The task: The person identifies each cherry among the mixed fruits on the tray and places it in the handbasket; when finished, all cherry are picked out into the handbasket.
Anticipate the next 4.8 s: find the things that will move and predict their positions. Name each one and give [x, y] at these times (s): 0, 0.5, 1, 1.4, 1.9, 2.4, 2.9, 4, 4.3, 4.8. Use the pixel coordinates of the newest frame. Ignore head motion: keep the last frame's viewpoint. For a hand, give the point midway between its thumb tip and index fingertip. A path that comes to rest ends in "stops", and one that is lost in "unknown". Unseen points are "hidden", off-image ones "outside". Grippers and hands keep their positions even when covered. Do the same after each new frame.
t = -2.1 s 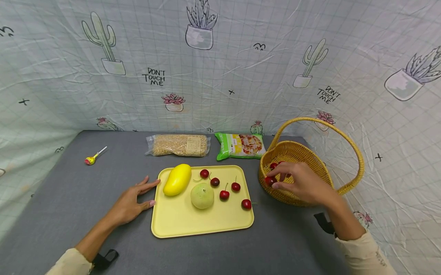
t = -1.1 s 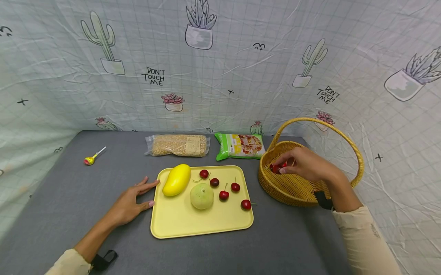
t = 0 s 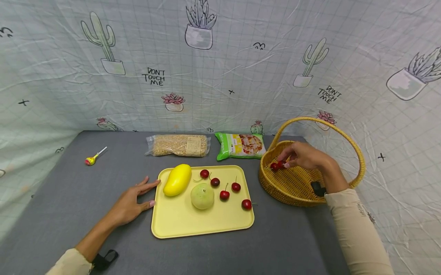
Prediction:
red cherry: [277, 166] [281, 169] [280, 172] stops
right hand: [281, 164] [280, 169] [279, 173] [278, 174] [279, 173] [281, 169] [275, 167] [250, 179] [240, 182] [230, 186]

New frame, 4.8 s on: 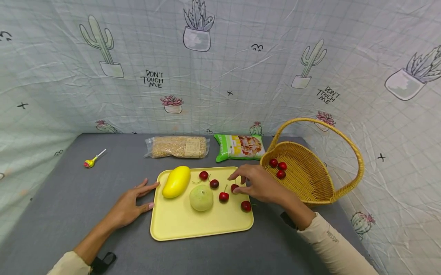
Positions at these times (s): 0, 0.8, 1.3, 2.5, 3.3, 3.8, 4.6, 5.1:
red cherry: [224, 197] [224, 197] [224, 197] [225, 198] [225, 199] [227, 196] [232, 184] [239, 180]
right hand: [229, 188] [223, 192] [222, 199] [222, 201] [221, 201] [223, 198] [229, 188] [237, 183]

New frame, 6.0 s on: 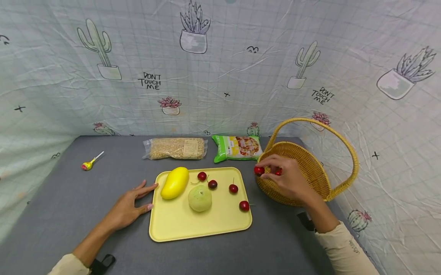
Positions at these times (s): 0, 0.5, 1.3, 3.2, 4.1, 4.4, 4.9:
red cherry: [259, 170] [270, 168] [280, 163] [286, 160] [289, 164] stops
right hand: [257, 173] [268, 170] [279, 164] [284, 160] [281, 160] [279, 159] [271, 162]

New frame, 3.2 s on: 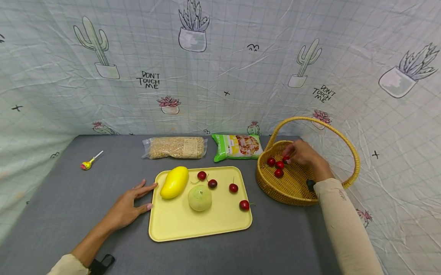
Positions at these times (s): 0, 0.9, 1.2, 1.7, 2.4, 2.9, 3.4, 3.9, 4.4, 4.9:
right hand: [285, 159] [282, 159] [279, 158] [271, 161] [258, 172] [252, 187] [248, 201] [244, 209] [243, 211] [240, 210]

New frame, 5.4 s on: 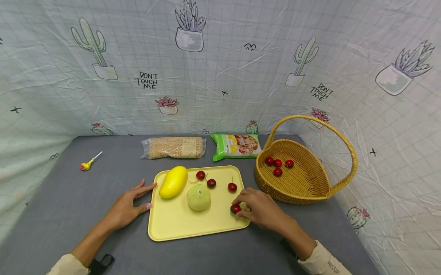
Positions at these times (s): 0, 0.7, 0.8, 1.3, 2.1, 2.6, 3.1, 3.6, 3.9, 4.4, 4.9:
dark red cherry: [236, 209] [239, 200] [240, 198] [250, 187] [264, 176] [271, 171] [276, 166] stops
right hand: [233, 212] [237, 203] [238, 201] [247, 190] [262, 179] [271, 174] [276, 167] [277, 163] [277, 161] [275, 159] [274, 162]

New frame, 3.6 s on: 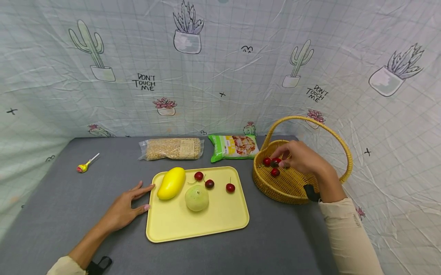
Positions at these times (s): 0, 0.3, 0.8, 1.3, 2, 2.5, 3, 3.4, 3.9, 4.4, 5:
dark red cherry: [274, 163] [274, 163] [273, 163] [271, 164] [268, 170] [268, 170] stops
right hand: [274, 163] [274, 161] [272, 160] [271, 162] [267, 168] [267, 170] [267, 168] [267, 165] [258, 166] [246, 174] [236, 183]

